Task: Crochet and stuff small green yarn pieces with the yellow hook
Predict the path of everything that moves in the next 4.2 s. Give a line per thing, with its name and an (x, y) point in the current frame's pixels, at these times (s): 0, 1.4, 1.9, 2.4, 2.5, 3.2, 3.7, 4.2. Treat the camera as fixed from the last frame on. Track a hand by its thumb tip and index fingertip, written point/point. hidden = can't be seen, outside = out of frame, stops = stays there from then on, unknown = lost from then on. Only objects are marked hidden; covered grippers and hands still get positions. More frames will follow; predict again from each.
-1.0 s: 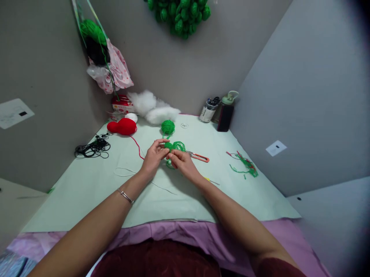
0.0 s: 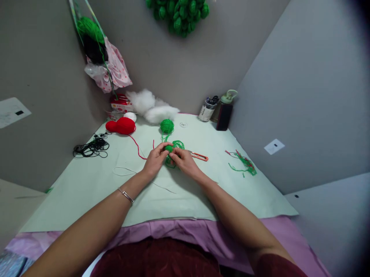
small green crocheted piece: (169, 148) (173, 151) (176, 148) (176, 148) (176, 148) (173, 156) (181, 148) (178, 147)
tuft of white stuffing: hidden (174, 112) (167, 111) (176, 102) (176, 107) (159, 137) hidden hidden
left hand: (171, 152)/(173, 146) (173, 153)/(182, 146) (170, 112)/(169, 108) (170, 104)/(168, 99) (170, 100)/(170, 101) (165, 126)/(162, 134) (182, 146)/(180, 149) (180, 144)/(178, 146)
right hand: (169, 155)/(172, 161) (178, 111)/(180, 109) (164, 109)/(165, 108) (180, 99)/(182, 101) (179, 105)/(180, 106) (177, 163)/(170, 161) (185, 149)/(180, 142) (179, 145)/(180, 137)

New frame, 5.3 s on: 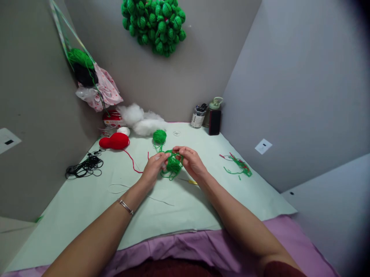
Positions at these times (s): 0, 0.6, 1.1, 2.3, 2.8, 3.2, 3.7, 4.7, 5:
small green crocheted piece: (171, 156) (170, 157) (171, 157) (171, 158) (171, 157) (168, 157) (162, 155) (164, 159) (164, 159)
tuft of white stuffing: hidden hidden (163, 156) (167, 161) (171, 163) (167, 165) (162, 161) (163, 167) (162, 163)
left hand: (172, 152)/(167, 160) (174, 156)/(169, 159) (166, 156)/(169, 150) (169, 155)/(167, 156) (173, 158)/(170, 153) (171, 158)/(168, 153) (163, 155)/(163, 153) (166, 153)/(166, 151) (165, 152)/(167, 151)
right hand: (178, 151)/(180, 155) (170, 159)/(167, 156) (171, 156)/(172, 156) (170, 159)/(174, 164) (173, 159)/(175, 161) (172, 162)/(171, 162) (164, 162)/(168, 166) (164, 166)/(166, 169) (167, 161)/(170, 164)

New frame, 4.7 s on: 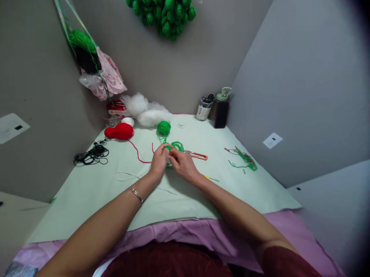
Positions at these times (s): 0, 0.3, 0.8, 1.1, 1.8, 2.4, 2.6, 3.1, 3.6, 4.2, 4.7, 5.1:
small green crocheted piece: (169, 150) (169, 150) (171, 150) (174, 149) (171, 150) (172, 150) (170, 150) (170, 148) (175, 149) (171, 149) (176, 147) (170, 149)
tuft of white stuffing: (168, 158) (167, 154) (170, 155) (175, 155) (169, 157) (171, 156) (168, 156) (168, 154) (174, 153) (170, 154) (174, 152) (169, 154)
right hand: (169, 157)/(171, 160) (172, 152)/(175, 155) (173, 152)/(176, 157) (176, 150)/(181, 156) (173, 155)/(175, 159) (175, 153)/(175, 157) (172, 157)/(172, 161) (175, 149)/(178, 149) (177, 151)/(180, 156) (171, 153)/(172, 159) (177, 149)/(179, 154) (171, 154)/(172, 159)

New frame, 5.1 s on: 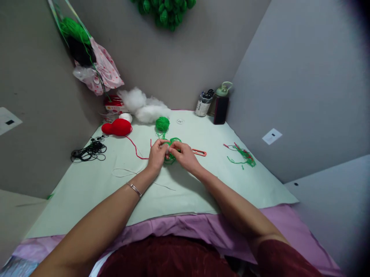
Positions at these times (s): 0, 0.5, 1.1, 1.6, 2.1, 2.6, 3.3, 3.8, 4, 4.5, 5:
tuft of white stuffing: (167, 150) (173, 145) (169, 148) (171, 147) (169, 147) (167, 148) (172, 149) hidden hidden hidden hidden
left hand: (169, 141)/(170, 141) (173, 142)/(174, 140) (173, 146)/(169, 143) (173, 143)/(173, 140) (169, 145)/(168, 142) (169, 143)/(167, 140) (175, 145)/(171, 142) (172, 144)/(169, 144) (177, 144)/(172, 143) (172, 146)/(166, 144) (178, 145)/(171, 144)
right hand: (170, 150)/(171, 155) (176, 145)/(179, 150) (169, 149)/(172, 154) (171, 145)/(175, 151) (167, 152)/(168, 155) (172, 143)/(176, 146) (174, 148)/(177, 151) (171, 148)/(176, 152) (175, 145)/(179, 150) (170, 153)/(172, 154) (175, 143)/(181, 149)

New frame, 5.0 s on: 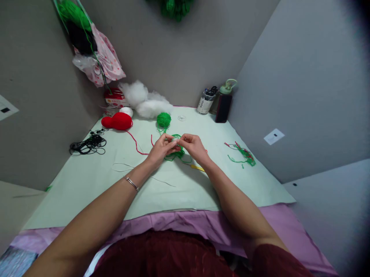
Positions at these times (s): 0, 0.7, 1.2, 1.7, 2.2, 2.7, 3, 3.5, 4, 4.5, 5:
small green crocheted piece: (176, 140) (174, 141) (173, 141) (172, 143) (175, 141) (169, 143) (172, 142) (171, 143) (175, 141) (168, 142) (170, 136)
left hand: (179, 141)/(172, 140) (173, 139)/(167, 137) (177, 144)/(172, 138) (175, 144)/(168, 141) (176, 141)/(171, 140) (172, 144)/(167, 141) (176, 143)/(172, 140) (176, 144)/(169, 141) (176, 141)/(171, 140) (171, 143)/(167, 138) (173, 139)/(168, 131)
right hand: (176, 139)/(182, 146) (175, 140)/(179, 145) (173, 140)/(177, 150) (172, 149)/(175, 152) (174, 141)/(180, 148) (171, 149)/(171, 152) (173, 138)/(176, 149) (174, 146)/(178, 151) (174, 142)/(178, 147) (170, 147)/(172, 151) (169, 147)/(173, 152)

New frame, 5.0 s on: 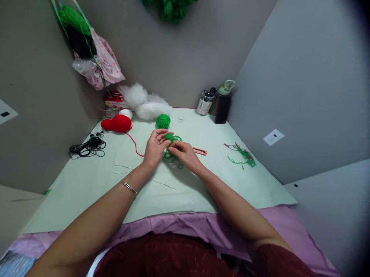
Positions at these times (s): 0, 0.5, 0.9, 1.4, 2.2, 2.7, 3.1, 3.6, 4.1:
small green crocheted piece: (169, 138) (172, 139) (171, 142) (173, 141) (175, 143) (176, 145) stops
left hand: (172, 141)/(168, 133) (174, 143)/(174, 134) (174, 144)/(172, 140) (175, 139)/(174, 139) (177, 139)/(176, 142) (178, 142)/(177, 143) stops
right hand: (168, 148)/(172, 153) (178, 139)/(175, 133) (174, 141)/(172, 138) (218, 110)/(223, 109) (216, 112)/(229, 109) (216, 118)/(224, 112) (223, 114)/(230, 106) (222, 115)/(227, 106) (222, 117)/(227, 108)

